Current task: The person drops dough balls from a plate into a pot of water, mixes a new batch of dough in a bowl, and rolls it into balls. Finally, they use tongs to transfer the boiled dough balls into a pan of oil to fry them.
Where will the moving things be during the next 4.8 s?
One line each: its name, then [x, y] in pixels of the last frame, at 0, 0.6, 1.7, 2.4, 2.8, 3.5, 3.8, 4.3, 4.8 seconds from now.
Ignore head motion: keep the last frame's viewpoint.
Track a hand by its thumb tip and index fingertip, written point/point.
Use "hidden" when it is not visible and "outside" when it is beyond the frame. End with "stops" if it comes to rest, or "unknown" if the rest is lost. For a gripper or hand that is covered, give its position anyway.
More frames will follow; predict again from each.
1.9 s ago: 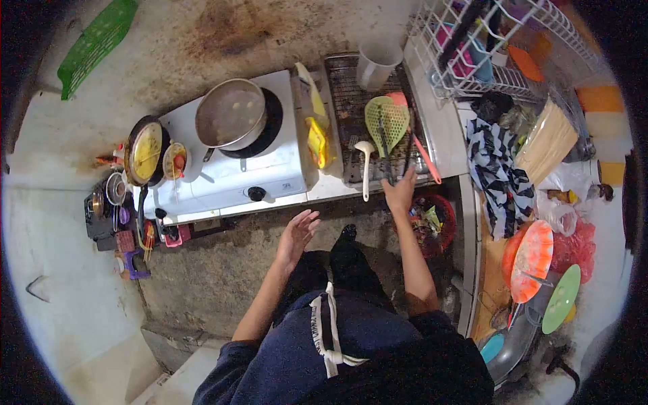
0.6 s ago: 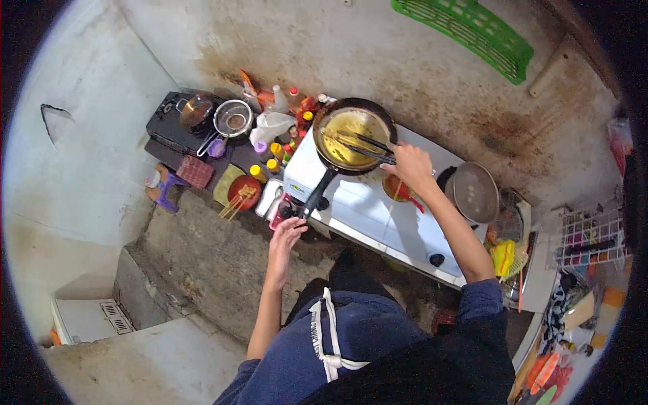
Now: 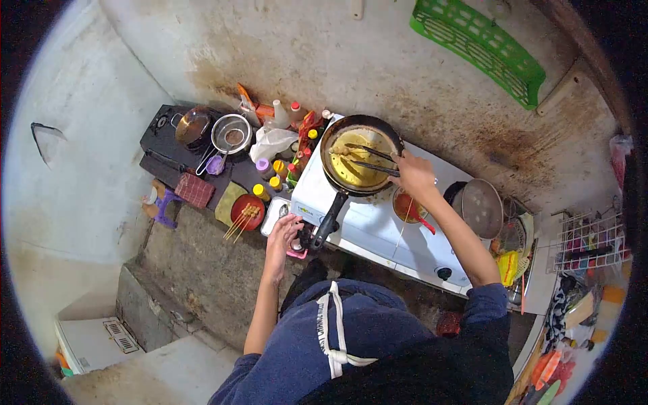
black and steel tongs: [377, 160] [394, 144] [430, 170] [423, 167] [411, 173] [389, 180] [390, 184] [389, 180] [394, 188]
black frying pan: [361, 155] [361, 155] [356, 153] [338, 141] [354, 154] [358, 157] stops
bamboo skewer with dough balls: [355, 156] [369, 150] [393, 155] [383, 153] [380, 167] [374, 176] [371, 179] [377, 181] [381, 184]
left hand: [288, 224]/[294, 216] [289, 212]/[297, 206] [327, 216]/[323, 226] [307, 208]/[305, 219] [325, 218]/[322, 229] [326, 220]/[325, 224] [322, 229]/[321, 231] [307, 241]/[307, 244] [289, 211]/[290, 237]
right hand: [393, 179]/[397, 159] [411, 159]/[420, 168] [444, 190]/[443, 201] [436, 188]/[435, 198] [428, 198]/[428, 199] [400, 203]/[411, 195] [402, 208]/[415, 196] [399, 202]/[409, 191] [401, 209]/[412, 206]

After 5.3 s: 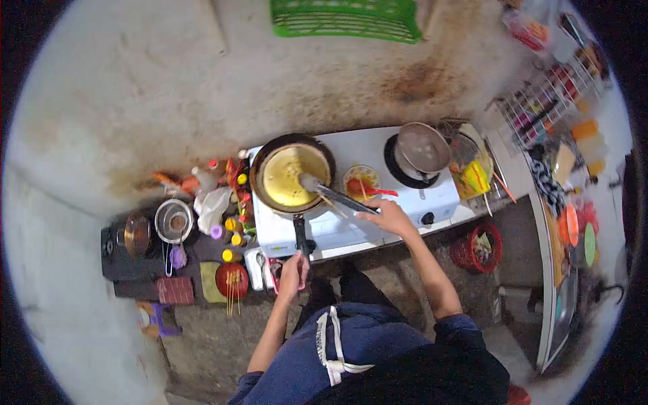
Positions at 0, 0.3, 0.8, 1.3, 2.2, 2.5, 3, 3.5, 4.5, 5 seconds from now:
black and steel tongs: [338, 196] [398, 191] [523, 211] [515, 200] [505, 195] [508, 206] [490, 198] [487, 195] [490, 200] [490, 200]
bamboo skewer with dough balls: [320, 193] [360, 177] [496, 201] [491, 191] [491, 191] [491, 191] [491, 191] [491, 191] hidden hidden
bamboo skewer with dough balls: [364, 194] [364, 194] [364, 194] [364, 194] [364, 194] [364, 194] [364, 194] [364, 194] [355, 197] [355, 208]
red plastic spoon: [375, 191] [375, 191] [375, 191] [375, 191] [375, 191] [375, 191] [375, 191] [375, 191] [377, 188] [389, 189]
left hand: [297, 251]/[304, 272] [356, 252]/[354, 276] [453, 261]/[447, 276] [486, 253]/[481, 265] [461, 255]/[459, 268] [446, 262]/[448, 274] [459, 255]/[453, 267] [432, 254]/[428, 255] [360, 218]/[363, 217] [358, 235]/[359, 233]
right hand: [358, 217]/[365, 205] [415, 221]/[414, 212] [521, 232]/[519, 229] [515, 215]/[518, 212] [502, 225]/[501, 211] [497, 234]/[507, 224] [484, 210]/[496, 200] [482, 209]/[493, 196] [387, 185]/[383, 184] [407, 186]/[398, 188]

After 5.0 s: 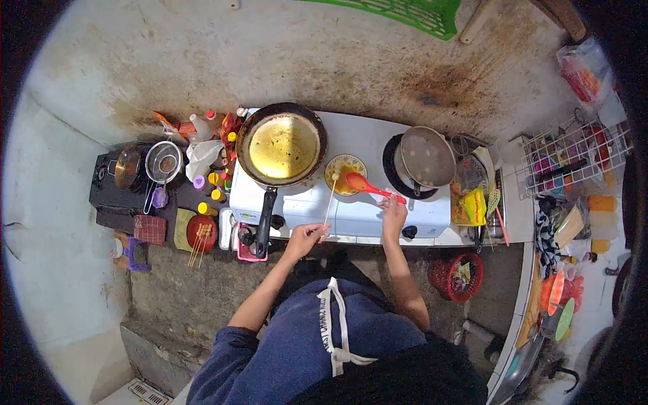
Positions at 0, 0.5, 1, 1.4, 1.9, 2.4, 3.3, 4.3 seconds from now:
bamboo skewer with dough balls: [331, 198] [335, 198] [329, 198] [331, 201] [330, 201] [331, 202] [328, 202] [287, 186]
red plastic spoon: [374, 189] [370, 175] [366, 185] [367, 171] [367, 182] [369, 170] [368, 169] [360, 184]
left hand: [325, 227]/[328, 225] [328, 232]/[332, 230] [325, 227]/[330, 227] [324, 228]/[331, 230] [325, 224]/[331, 226] [324, 228]/[330, 229] [322, 228]/[326, 227] [303, 240]/[307, 231]
right hand: [393, 193]/[384, 191] [381, 183]/[378, 177] [385, 184]/[377, 183] [377, 180]/[374, 175] [384, 181]/[377, 180] [380, 179]/[376, 174] [381, 179]/[377, 174] [367, 189]/[368, 187]

